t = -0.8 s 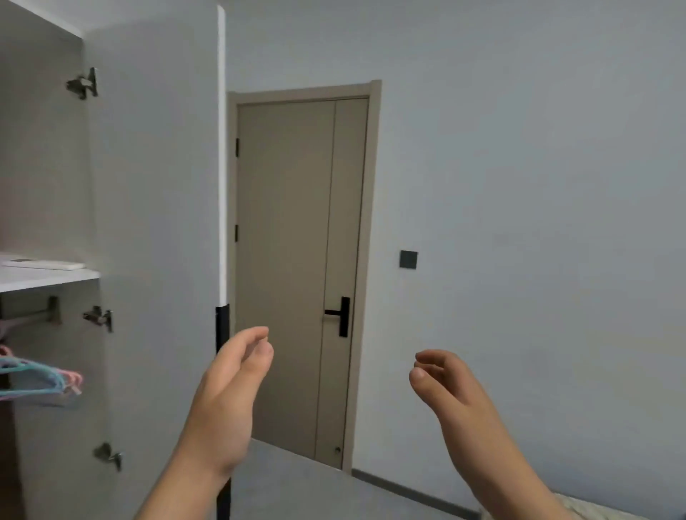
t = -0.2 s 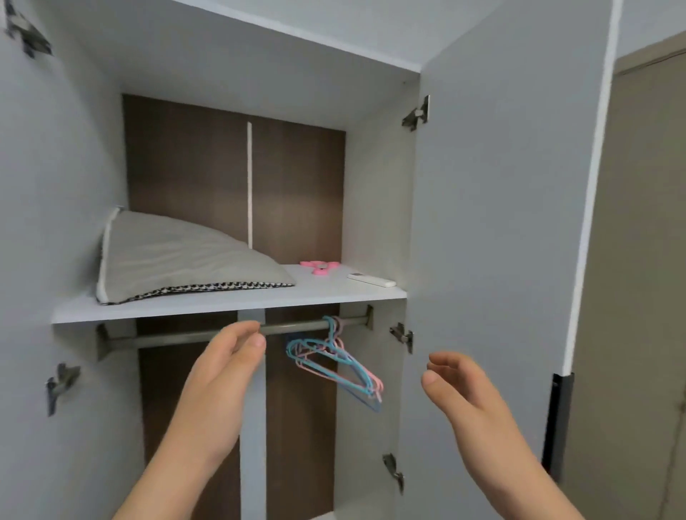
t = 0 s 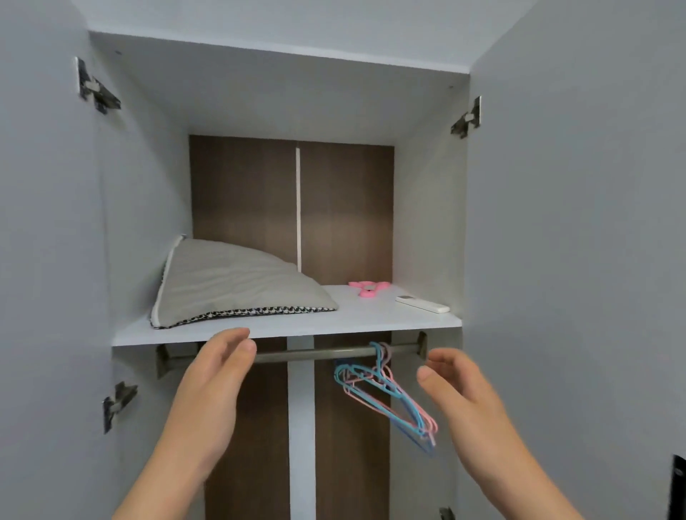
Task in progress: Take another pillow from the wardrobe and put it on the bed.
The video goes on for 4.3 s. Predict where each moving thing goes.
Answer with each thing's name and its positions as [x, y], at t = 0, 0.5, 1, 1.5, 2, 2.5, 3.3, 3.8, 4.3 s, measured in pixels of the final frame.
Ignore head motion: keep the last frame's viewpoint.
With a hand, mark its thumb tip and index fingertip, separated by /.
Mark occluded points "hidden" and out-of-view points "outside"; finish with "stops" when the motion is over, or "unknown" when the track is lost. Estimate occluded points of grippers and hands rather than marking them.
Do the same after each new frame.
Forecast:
gray pillow with houndstooth trim: [234, 283] [234, 283] [250, 284] [244, 287] [247, 265] [282, 251] [355, 406] outside hidden
left hand: [245, 344]/[256, 325] [222, 296]/[223, 288] [220, 254]/[197, 259] [215, 272]/[183, 280] [208, 248]/[192, 254] [232, 234]/[213, 241] [269, 385]/[240, 386] outside unknown
right hand: [418, 369]/[421, 359] [333, 294]/[337, 287] [284, 262]/[302, 265] [271, 275]/[291, 281] [279, 249]/[291, 257] [324, 236]/[340, 244] [463, 420]/[491, 425] unknown

